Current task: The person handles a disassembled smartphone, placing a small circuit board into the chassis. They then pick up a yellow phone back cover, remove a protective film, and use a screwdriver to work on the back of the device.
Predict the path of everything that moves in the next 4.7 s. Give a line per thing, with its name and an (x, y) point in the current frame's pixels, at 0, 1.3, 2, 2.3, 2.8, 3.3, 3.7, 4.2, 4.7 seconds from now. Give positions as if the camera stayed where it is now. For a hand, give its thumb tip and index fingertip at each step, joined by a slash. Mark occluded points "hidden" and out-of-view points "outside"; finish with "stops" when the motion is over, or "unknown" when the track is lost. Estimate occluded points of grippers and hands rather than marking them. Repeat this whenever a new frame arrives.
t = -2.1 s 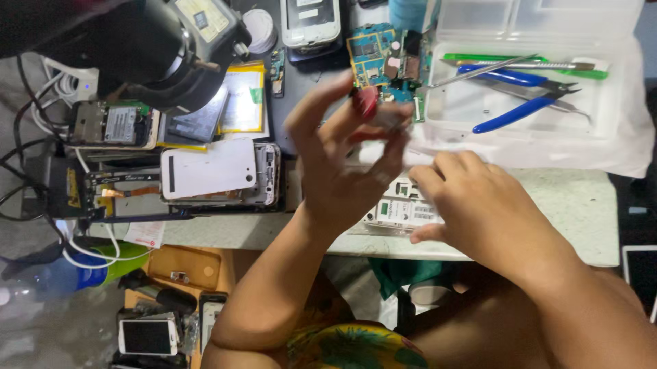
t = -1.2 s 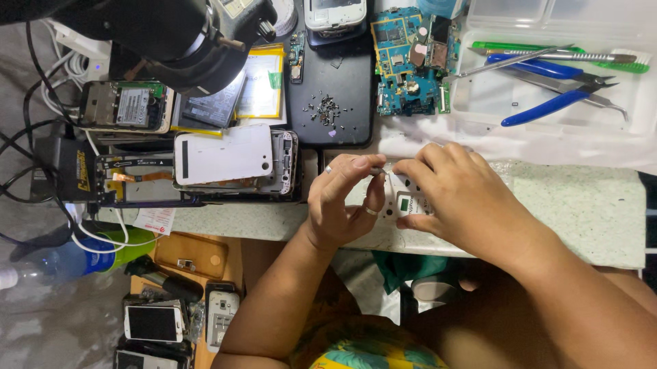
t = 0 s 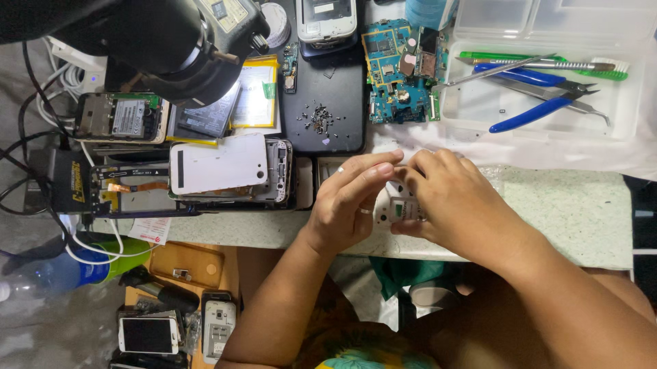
white smartphone without back cover: (421, 205) (423, 205) (425, 207) (424, 208) (438, 207) (429, 207) stops
precision screwdriver with red cap: (392, 168) (390, 168) (397, 189) (399, 187) (393, 181) (378, 182) (380, 172) (372, 175) (358, 180)
left hand: (384, 180)/(386, 164) (391, 186)/(381, 168) (394, 199)/(394, 184) (393, 195)/(395, 178) (393, 191)/(400, 175) (394, 186)/(379, 173) (382, 184)/(377, 169) (379, 182)/(366, 164) (375, 181)/(344, 170)
right hand: (397, 232)/(399, 177) (402, 234)/(390, 175) (402, 236)/(396, 179) (402, 236)/(403, 183) (452, 193)/(457, 153) (415, 207)/(416, 170) (396, 192)/(396, 176) (394, 193)/(395, 179) (391, 193)/(393, 179)

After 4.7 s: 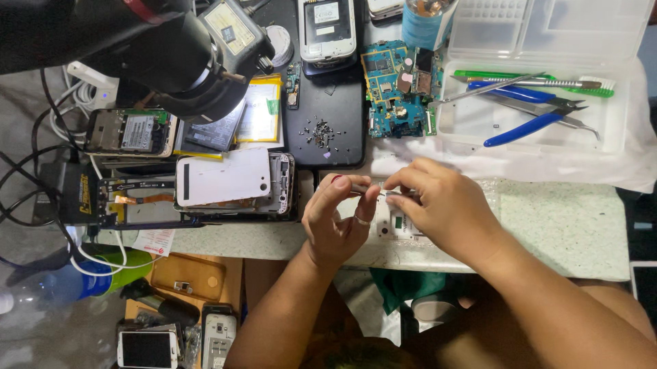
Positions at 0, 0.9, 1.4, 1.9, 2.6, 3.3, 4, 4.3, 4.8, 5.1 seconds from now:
white smartphone without back cover: (424, 215) (415, 213) (415, 213) (415, 213) (415, 213) (415, 213) (418, 203) stops
precision screwdriver with red cap: (358, 189) (327, 210) (326, 213) (331, 210) (333, 207) (329, 200) (351, 207) (356, 209) (366, 205) (372, 209)
left hand: (375, 190)/(345, 179) (347, 203)/(304, 220) (353, 204)/(306, 222) (356, 203)/(312, 216) (361, 201)/(324, 210) (354, 200)/(310, 200) (370, 208)/(342, 201) (371, 209)/(351, 203) (379, 208)/(363, 200) (377, 214)/(372, 205)
right hand: (390, 202)/(393, 188) (343, 147)/(347, 142) (326, 119)/(323, 113) (308, 141)/(297, 139) (347, 108)/(338, 100) (423, 205)/(421, 168) (417, 229)/(427, 176) (397, 228)/(396, 188) stops

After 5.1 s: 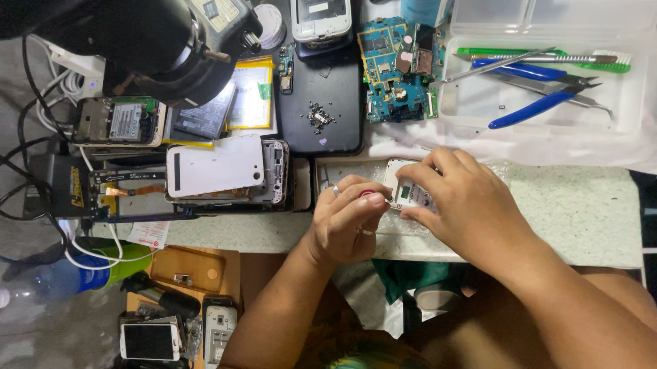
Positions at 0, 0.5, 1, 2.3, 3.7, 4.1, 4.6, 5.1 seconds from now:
white smartphone without back cover: (429, 190) (428, 190) (443, 185) (439, 184) stops
precision screwdriver with red cap: (377, 197) (380, 192) (383, 192) (379, 175) (359, 190) (362, 192) (360, 192) (367, 195)
left hand: (382, 202)/(377, 193) (392, 205)/(381, 191) (398, 202)/(380, 187) (390, 195)/(389, 169) (380, 192)/(345, 180) (379, 193)/(349, 182) (378, 194)/(348, 183) (384, 196)/(361, 188)
right hand: (403, 217)/(404, 174) (403, 219)/(402, 176) (390, 205)/(397, 196) (394, 205)/(398, 191) (391, 204)/(393, 195) stops

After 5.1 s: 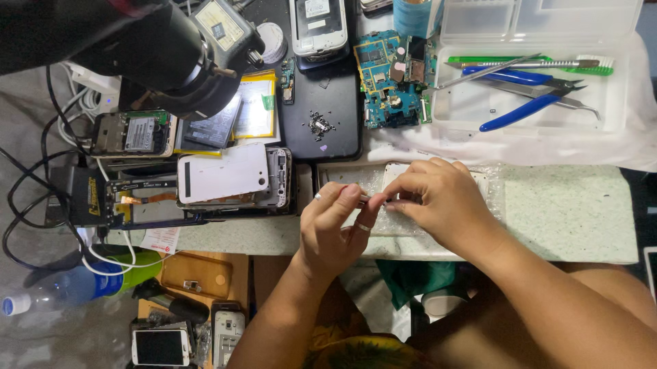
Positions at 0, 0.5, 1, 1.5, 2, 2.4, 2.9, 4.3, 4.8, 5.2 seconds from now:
white smartphone without back cover: (434, 189) (432, 188) (437, 190) (443, 198) (443, 198) (443, 198) (443, 198) (443, 198) (428, 198) (427, 172)
precision screwdriver with red cap: (364, 197) (370, 192) (345, 205) (336, 196) (335, 199) (331, 204) stops
left hand: (382, 198)/(357, 190) (388, 201)/(363, 179) (366, 208)/(318, 211) (357, 199)/(305, 184) (357, 202)/(305, 191) (354, 205)/(301, 200) (351, 206)/(296, 205) (353, 201)/(301, 197) stops
right hand: (389, 209)/(391, 199) (386, 209)/(391, 198) (392, 209)/(388, 204) (394, 213)/(394, 210) (392, 210)/(395, 203) (392, 213)/(393, 207) (383, 207)/(387, 199) (391, 196)/(396, 191) (422, 227)/(415, 171) (442, 178)/(432, 157)

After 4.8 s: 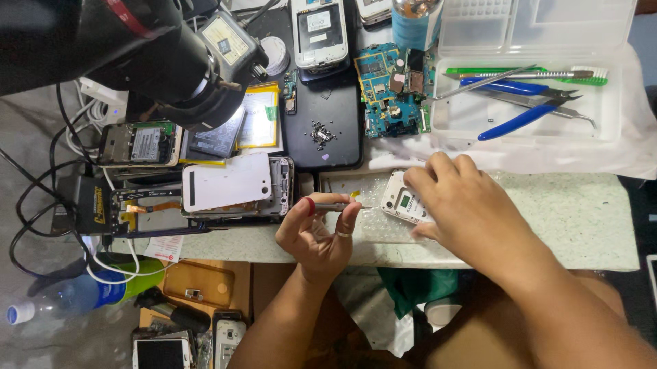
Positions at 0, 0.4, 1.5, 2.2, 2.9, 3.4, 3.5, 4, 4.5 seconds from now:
white smartphone without back cover: (428, 205) (427, 179) (469, 206) (443, 185) (419, 194) (418, 194) (415, 192) (424, 202) (426, 207)
precision screwdriver with red cap: (334, 207) (332, 208) (331, 207) (330, 210) (331, 208) (333, 209) (333, 207) (404, 159) (420, 164)
left hand: (356, 208)/(305, 202) (355, 208)/(304, 203) (355, 208)/(304, 204) (355, 208)/(303, 206) (352, 206)/(305, 205) (352, 207)/(306, 206) (353, 206)/(307, 205) (416, 171)/(397, 145) (428, 176)/(421, 153)
right hand: (422, 234)/(415, 179) (441, 185)/(431, 165) (461, 192)/(456, 178) (448, 206)/(444, 186) (386, 215)/(374, 205) (436, 220)/(443, 175) (440, 224)/(447, 171) (437, 232)/(439, 176) (440, 233)/(441, 176)

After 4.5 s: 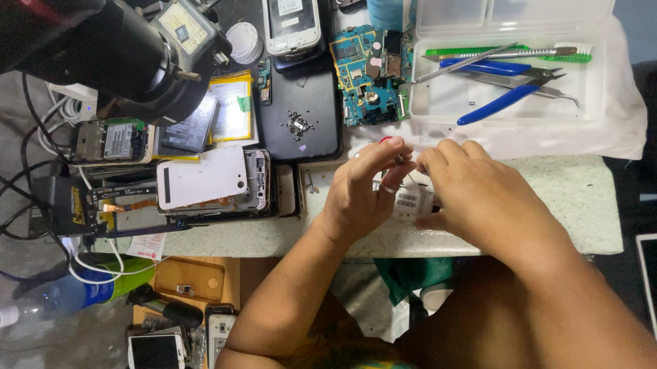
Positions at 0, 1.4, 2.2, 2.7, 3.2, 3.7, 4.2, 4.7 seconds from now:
precision screwdriver with red cap: (397, 154) (411, 148) (405, 149) (403, 150) (403, 158) (411, 161) (410, 156) (407, 152)
left hand: (408, 166)/(395, 143) (395, 169)/(409, 141) (407, 155)/(403, 132) (407, 157)/(400, 136) (419, 169)/(413, 147) (417, 173)/(416, 148) (411, 165)/(402, 139) (408, 167)/(399, 138)
right hand: (423, 224)/(423, 165) (413, 224)/(406, 158) (410, 225)/(405, 164) (415, 226)/(409, 166) (414, 175)/(412, 164) (416, 179)/(415, 169) (414, 172)/(411, 166) (413, 178)/(414, 169)

